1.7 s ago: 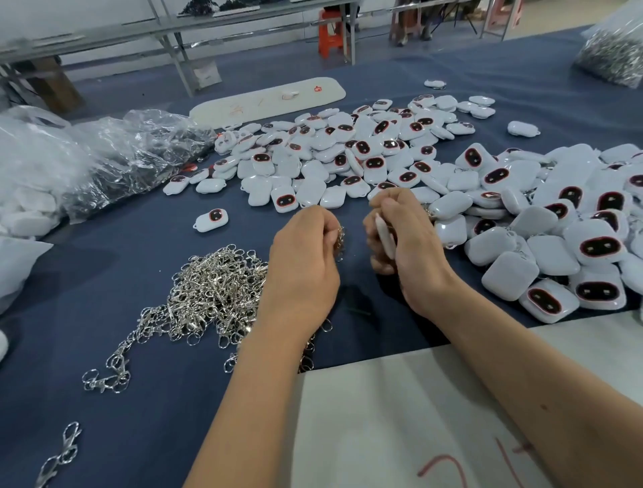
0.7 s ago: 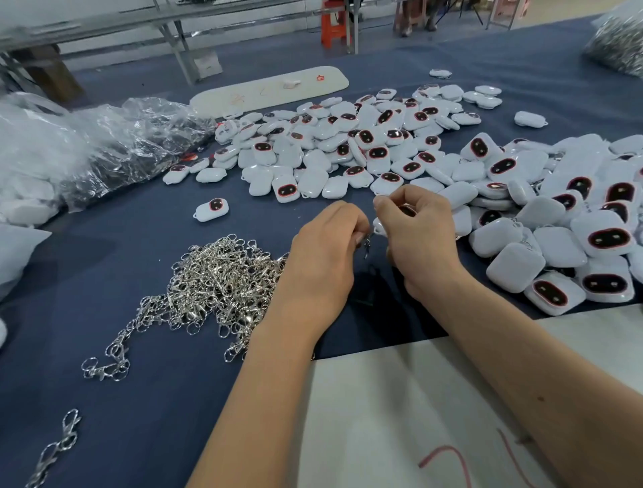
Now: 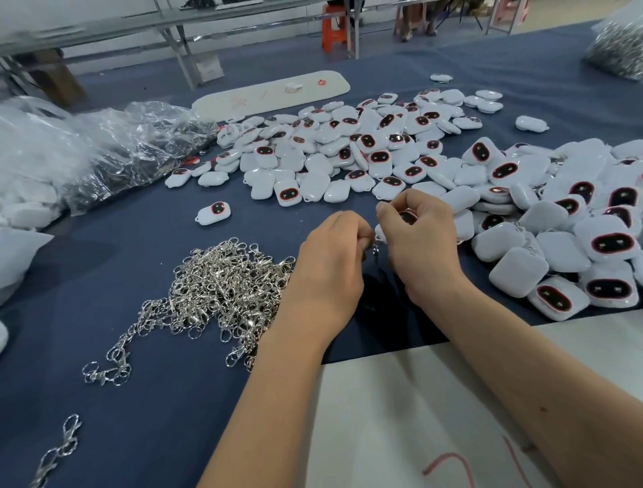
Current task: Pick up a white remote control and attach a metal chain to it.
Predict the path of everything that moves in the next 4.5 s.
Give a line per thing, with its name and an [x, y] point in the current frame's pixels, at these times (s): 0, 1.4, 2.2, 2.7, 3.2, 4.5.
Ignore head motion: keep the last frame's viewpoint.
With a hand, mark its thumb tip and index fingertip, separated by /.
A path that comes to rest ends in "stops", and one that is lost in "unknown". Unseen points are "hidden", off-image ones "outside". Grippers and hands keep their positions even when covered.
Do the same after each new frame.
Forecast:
white remote with red-black button panel: [398, 224] [389, 216] [386, 214] [378, 209] [369, 204] [354, 215]
metal keychain clasp: [375, 248] [363, 236] [353, 228] [355, 234] [341, 238] [322, 229]
left hand: [353, 238]/[365, 244] [355, 231]/[364, 226] [341, 246]/[351, 228] [345, 224]/[351, 224] [334, 224]/[337, 217] [324, 221]/[325, 212]
right hand: [383, 202]/[387, 224] [381, 203]/[380, 210] [379, 193]/[375, 206] [375, 219]/[368, 202] [355, 203]/[360, 210] [341, 221]/[347, 213]

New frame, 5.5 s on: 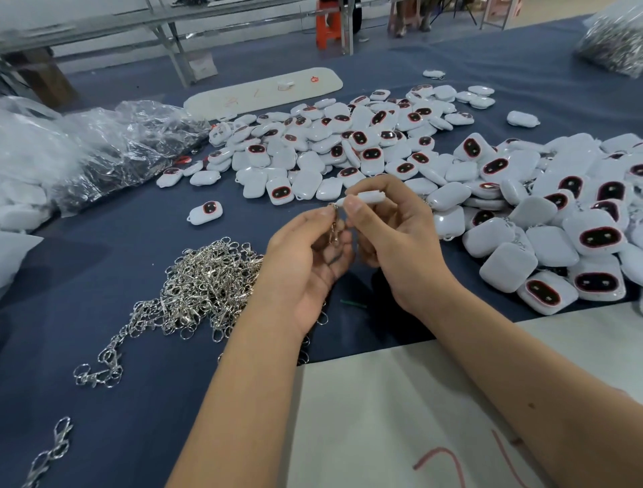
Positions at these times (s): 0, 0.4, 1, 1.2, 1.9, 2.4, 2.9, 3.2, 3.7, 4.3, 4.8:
white remote with red-black button panel: [363, 199] [351, 205] [364, 200] [387, 197] hidden hidden [404, 201] stops
metal keychain clasp: [335, 225] [321, 226] [337, 220] [361, 221] hidden hidden hidden hidden hidden hidden hidden
white remote with red-black button panel: [382, 181] [382, 181] [382, 181] [382, 181] [383, 181] [365, 206] [334, 215] [368, 231] [375, 241] [388, 229] [380, 233]
metal keychain clasp: hidden hidden hidden hidden hidden hidden [311, 252] [317, 246] [336, 214] [348, 217] [337, 228]
left hand: [334, 214]/[341, 212] [321, 217]/[321, 210] [328, 222]/[333, 216] [329, 219]/[331, 211] [300, 238]/[308, 227] [301, 271]/[317, 246] [293, 255]/[309, 245] [314, 244]/[313, 250] [331, 211]/[334, 211] [324, 217]/[324, 220] [331, 226]/[335, 230]
right hand: [349, 203]/[353, 203] [340, 213]/[344, 202] [350, 197]/[351, 201] [367, 201]/[377, 182] [374, 206]/[373, 190] [389, 212]/[365, 202] [338, 220]/[332, 219] [361, 230]/[358, 220] [334, 234]/[334, 216] [356, 221]/[350, 218] [343, 229]/[337, 230]

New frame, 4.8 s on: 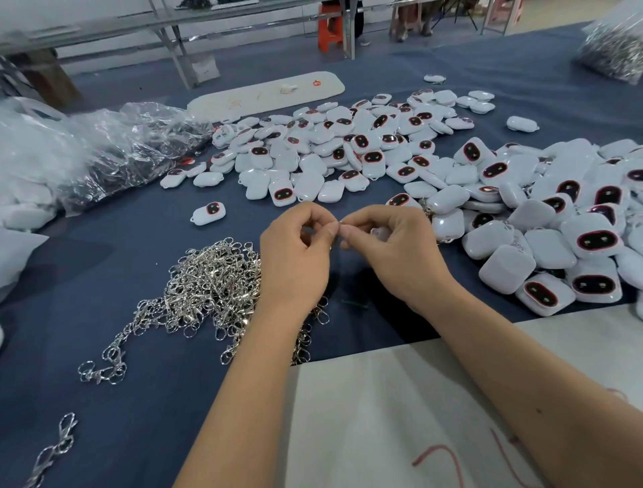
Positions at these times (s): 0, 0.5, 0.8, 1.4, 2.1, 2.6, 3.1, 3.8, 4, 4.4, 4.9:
white remote with red-black button panel: [381, 234] [383, 234] [384, 233] [386, 230] [391, 229] [396, 225] [380, 220] [382, 227] stops
metal keychain clasp: [339, 229] [345, 225] [340, 234] [342, 235] [344, 234] [354, 227] [350, 235] [364, 245] [361, 247] [361, 248] [369, 247]
left hand: [333, 227]/[337, 231] [338, 221]/[344, 221] [333, 228]/[338, 233] [334, 224]/[343, 226] [330, 219]/[339, 223] [341, 208]/[349, 216] [327, 229]/[340, 232] [345, 239]/[355, 243] [340, 240]/[352, 242] [343, 237]/[351, 242] [347, 234]/[354, 240]
right hand: [344, 231]/[339, 232] [348, 214]/[343, 217] [346, 228]/[340, 224] [350, 226]/[343, 224] [351, 223]/[348, 220] [358, 215]/[353, 209] [371, 221]/[368, 196] [369, 215]/[361, 228] stops

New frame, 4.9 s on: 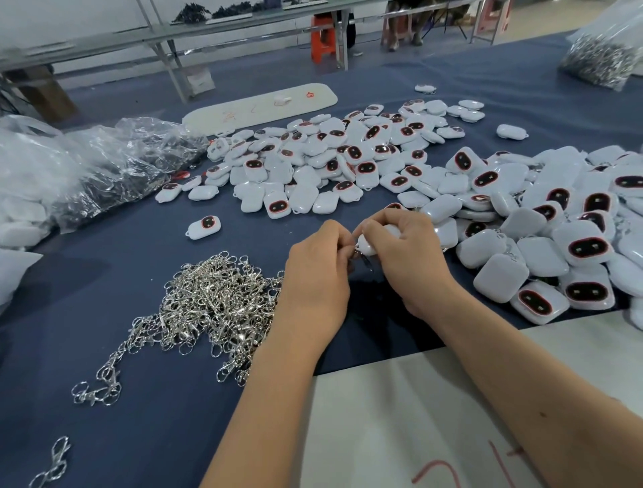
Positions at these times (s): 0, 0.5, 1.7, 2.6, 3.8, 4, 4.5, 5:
white remote with red-black button panel: [377, 240] [379, 238] [359, 222] [354, 219] [359, 214] [355, 214] [364, 220] [385, 235]
metal keychain clasp: [364, 259] [366, 258] [338, 239] [333, 241] [334, 226] [331, 226] [348, 248] hidden
left hand: [342, 246]/[349, 252] [347, 248]/[360, 248] [327, 233]/[324, 229] [323, 231]/[323, 223] [331, 231]/[330, 223] [332, 233]/[330, 221] [340, 248]/[348, 245] [310, 261]/[305, 253]
right hand: [365, 229]/[355, 240] [369, 222]/[360, 234] [353, 230]/[352, 211] [353, 212]/[346, 211] [359, 213]/[349, 203] [354, 216]/[347, 201] [352, 212]/[358, 214] [368, 210]/[369, 201]

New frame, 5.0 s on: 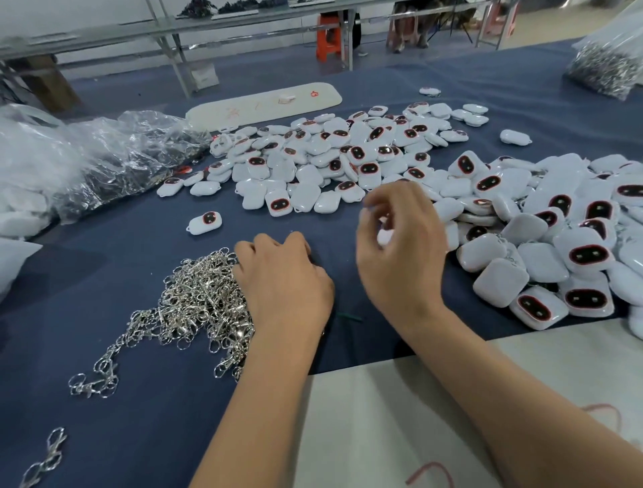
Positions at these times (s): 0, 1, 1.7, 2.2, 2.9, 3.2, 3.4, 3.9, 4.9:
white remote with red-black button panel: [388, 236] [453, 274] stops
white remote with red-black button panel: [328, 201] [340, 238] [372, 273] [373, 274] [373, 265] [375, 268] [373, 268] [379, 257] [375, 263]
metal keychain clasp: hidden hidden [326, 235] [335, 226] [342, 237] [347, 233] [348, 230] [344, 233] [342, 234]
left hand: [311, 260]/[307, 252] [341, 248]/[326, 237] [318, 229]/[303, 212] [322, 236]/[312, 213] [334, 230]/[341, 232] [333, 231]/[340, 232] [337, 232]/[344, 233] [336, 236]/[340, 235] [333, 233]/[338, 238]
right hand: [371, 210]/[373, 201] [348, 247]/[329, 223] [353, 225]/[336, 231] [348, 225]/[345, 236] [348, 232]/[344, 231] [352, 226]/[346, 225] [351, 230]/[343, 228] [355, 230]/[352, 233] [355, 229]/[352, 233]

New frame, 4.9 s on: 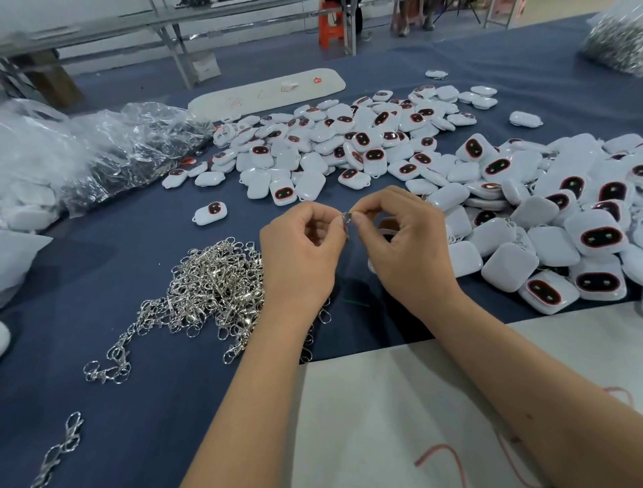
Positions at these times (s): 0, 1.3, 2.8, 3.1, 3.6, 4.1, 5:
white remote with red-black button panel: [381, 250] [383, 249] [375, 218] [375, 219] [377, 211] [371, 207] [362, 207]
metal keychain clasp: [347, 220] [357, 208] [357, 245] [359, 247] [358, 225] [345, 225] [337, 217]
left hand: [338, 220]/[343, 225] [344, 208]/[353, 213] [336, 240]/[348, 239] [334, 239]/[346, 237] [349, 224]/[355, 213] [332, 218]/[337, 220] [331, 213]/[335, 211]
right hand: [360, 215]/[357, 220] [365, 205]/[359, 210] [365, 207]/[374, 205] [361, 209]/[374, 208] [374, 197]/[381, 210] [357, 202]/[365, 203] [355, 209]/[347, 198]

